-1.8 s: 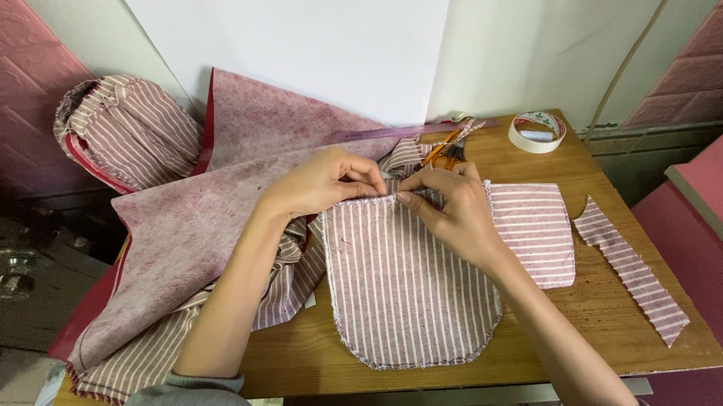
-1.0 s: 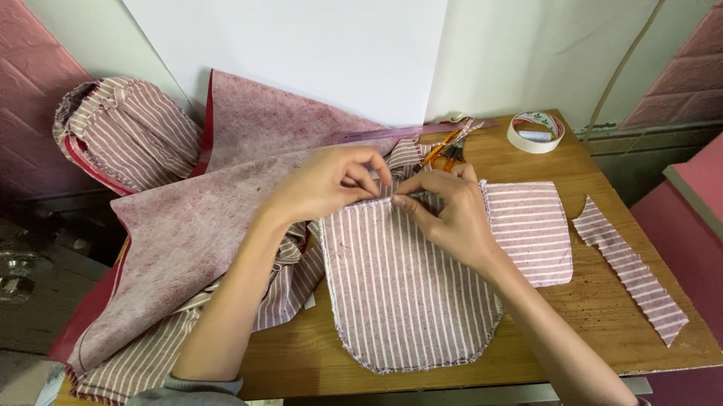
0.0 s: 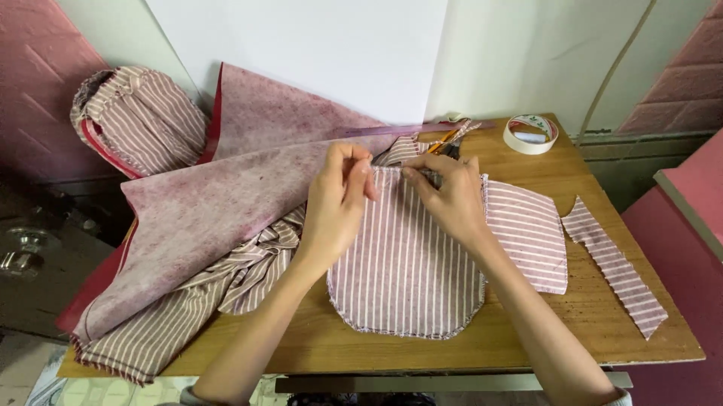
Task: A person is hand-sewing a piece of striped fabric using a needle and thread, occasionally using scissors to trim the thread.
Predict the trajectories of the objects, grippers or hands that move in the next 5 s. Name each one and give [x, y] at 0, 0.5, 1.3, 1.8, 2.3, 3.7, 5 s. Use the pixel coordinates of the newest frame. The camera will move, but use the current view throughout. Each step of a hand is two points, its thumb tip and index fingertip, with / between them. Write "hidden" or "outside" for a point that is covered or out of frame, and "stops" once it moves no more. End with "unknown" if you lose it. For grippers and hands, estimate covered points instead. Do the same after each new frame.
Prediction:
striped fabric pouch: [409, 250] [410, 254] [411, 258] [413, 258] [412, 258] [398, 266] [400, 266]
sewing needle with thread: [372, 165] [397, 188] [397, 191] [396, 191] [397, 191] hidden [390, 182]
left hand: [361, 167]/[366, 163] [391, 193]/[392, 192] [390, 196]/[394, 196] [388, 199]/[395, 200] [390, 196]/[394, 198] [389, 172]/[389, 179] [376, 182]/[387, 182]
right hand: [405, 172]/[403, 169] [407, 174]/[400, 179] [408, 173]/[405, 185] [409, 175]/[404, 187] [408, 175]/[404, 185] [396, 188]/[399, 184] [394, 185]/[398, 184]

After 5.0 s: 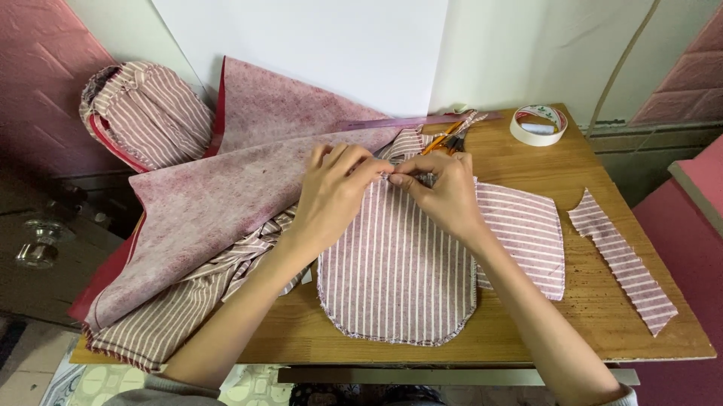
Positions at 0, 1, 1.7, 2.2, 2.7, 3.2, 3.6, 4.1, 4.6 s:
left hand: [373, 174]/[384, 174] [361, 176]/[375, 165] [371, 196]/[377, 193] [373, 193]/[378, 190] [374, 187]/[382, 188] [385, 179]/[383, 178] [379, 159]/[383, 158] [367, 174]/[377, 178] [365, 172]/[370, 182]
right hand: [391, 177]/[396, 176] [396, 175]/[394, 175] [399, 174]/[392, 177] [398, 173]/[391, 177] [396, 178]/[386, 187] [390, 188]/[387, 178] stops

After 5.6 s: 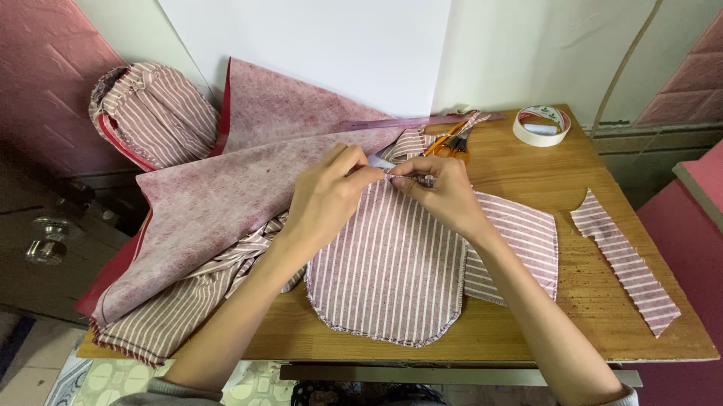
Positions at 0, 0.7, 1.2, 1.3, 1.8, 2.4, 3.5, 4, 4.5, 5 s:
striped fabric pouch: [386, 258] [386, 259] [387, 258] [386, 259] [386, 258] [386, 260] [383, 267] [377, 271] [390, 255] [383, 259]
orange-handled scissors: [456, 142] [456, 142] [456, 142] [456, 142] [456, 142] [456, 142] [456, 142] [456, 142] [455, 146] [427, 128]
sewing needle with thread: [386, 174] [386, 174] [387, 174] [386, 174] [387, 174] [389, 175] hidden hidden hidden [462, 140]
left hand: [365, 172]/[373, 181] [365, 171]/[372, 183] [363, 172]/[372, 183] [363, 172]/[372, 183] [361, 173]/[371, 182] [379, 176]/[385, 178] [421, 158]/[425, 165] [411, 123]/[418, 117] [450, 168]/[443, 152] [419, 141]/[414, 118]
right hand: [393, 183]/[389, 177] [394, 184]/[389, 179] [392, 182]/[388, 177] [392, 183]/[388, 178] [393, 184]/[388, 179] [394, 183]/[388, 177] [395, 190]/[403, 137] [381, 189]/[372, 187] [447, 155]/[437, 155] [455, 146]/[448, 146]

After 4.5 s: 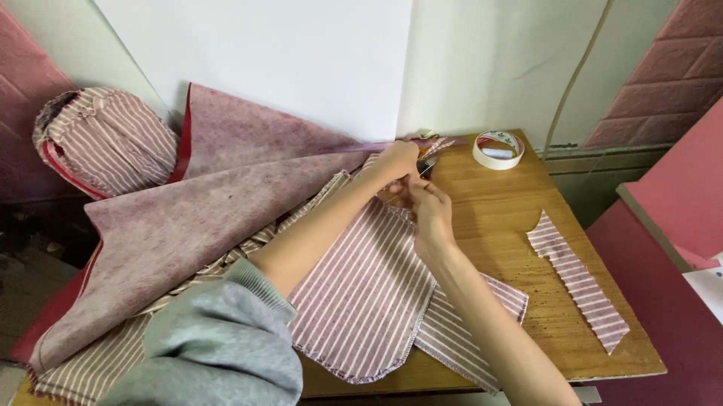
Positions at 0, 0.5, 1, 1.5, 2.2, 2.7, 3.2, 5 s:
orange-handled scissors: [423, 167] [393, 151] [334, 226] [340, 225] [298, 176] stops
sewing needle with thread: hidden [424, 165] [423, 155] [422, 154] [395, 168] [384, 166] hidden hidden
left hand: [418, 188]/[412, 172] [386, 163]/[381, 141] [317, 257]/[289, 243] [320, 248]/[302, 248] [390, 182]/[397, 177] [369, 173]/[371, 174] [325, 177]/[343, 170] [371, 202]/[375, 200]
right hand: [411, 180]/[402, 180] [418, 172]/[411, 171] [413, 166]/[409, 163] [412, 166]/[407, 161] [402, 165]/[391, 160] [401, 166]/[390, 164] [360, 191]/[360, 212] [621, 41]/outside

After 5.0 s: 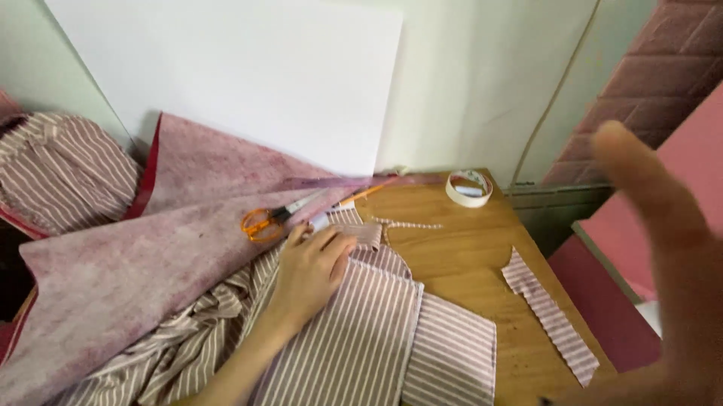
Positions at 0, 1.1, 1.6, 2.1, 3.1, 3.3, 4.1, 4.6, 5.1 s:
striped fabric pouch: [345, 333] [326, 322] [324, 331] [319, 341] [315, 351] stops
left hand: [352, 246]/[356, 244] [313, 228]/[319, 231] [321, 233]/[325, 226] [325, 236]/[326, 236] [340, 253]/[340, 246] [337, 253]/[340, 247] stops
right hand: [611, 130]/[627, 71] [476, 169]/[473, 169] unknown

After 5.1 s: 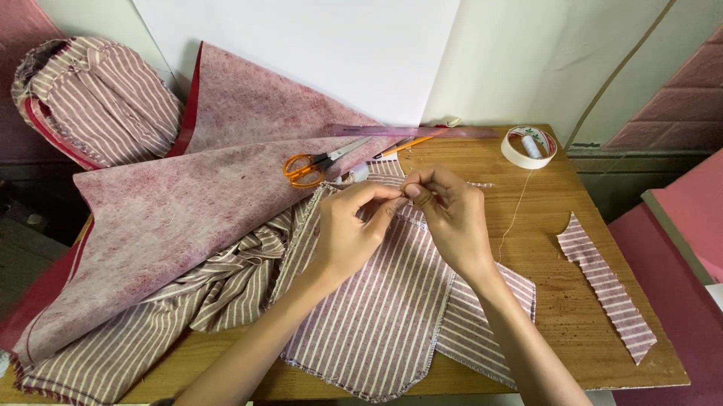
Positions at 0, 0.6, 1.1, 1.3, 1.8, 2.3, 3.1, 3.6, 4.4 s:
orange-handled scissors: [323, 161] [323, 161] [323, 161] [323, 161] [323, 161] [323, 161] [310, 165] [525, 206] [496, 177]
sewing needle with thread: [404, 197] [405, 196] [418, 217] [405, 196] [368, 179] [248, 319] hidden hidden hidden
left hand: [396, 197]/[401, 198] [396, 196]/[403, 200] [412, 220]/[416, 221] [398, 200]/[402, 199] [352, 178]/[361, 173] [244, 319]/[240, 331] [298, 183]/[285, 183] [506, 241]/[488, 241] [486, 193]/[485, 181]
right hand: [405, 183]/[401, 186] [405, 183]/[401, 188] [489, 145]/[481, 147] [563, 130]/[555, 134] [532, 146]/[532, 149] [528, 144]/[525, 145] [527, 173]/[522, 184] [543, 105]/[539, 109] [528, 115]/[520, 113]

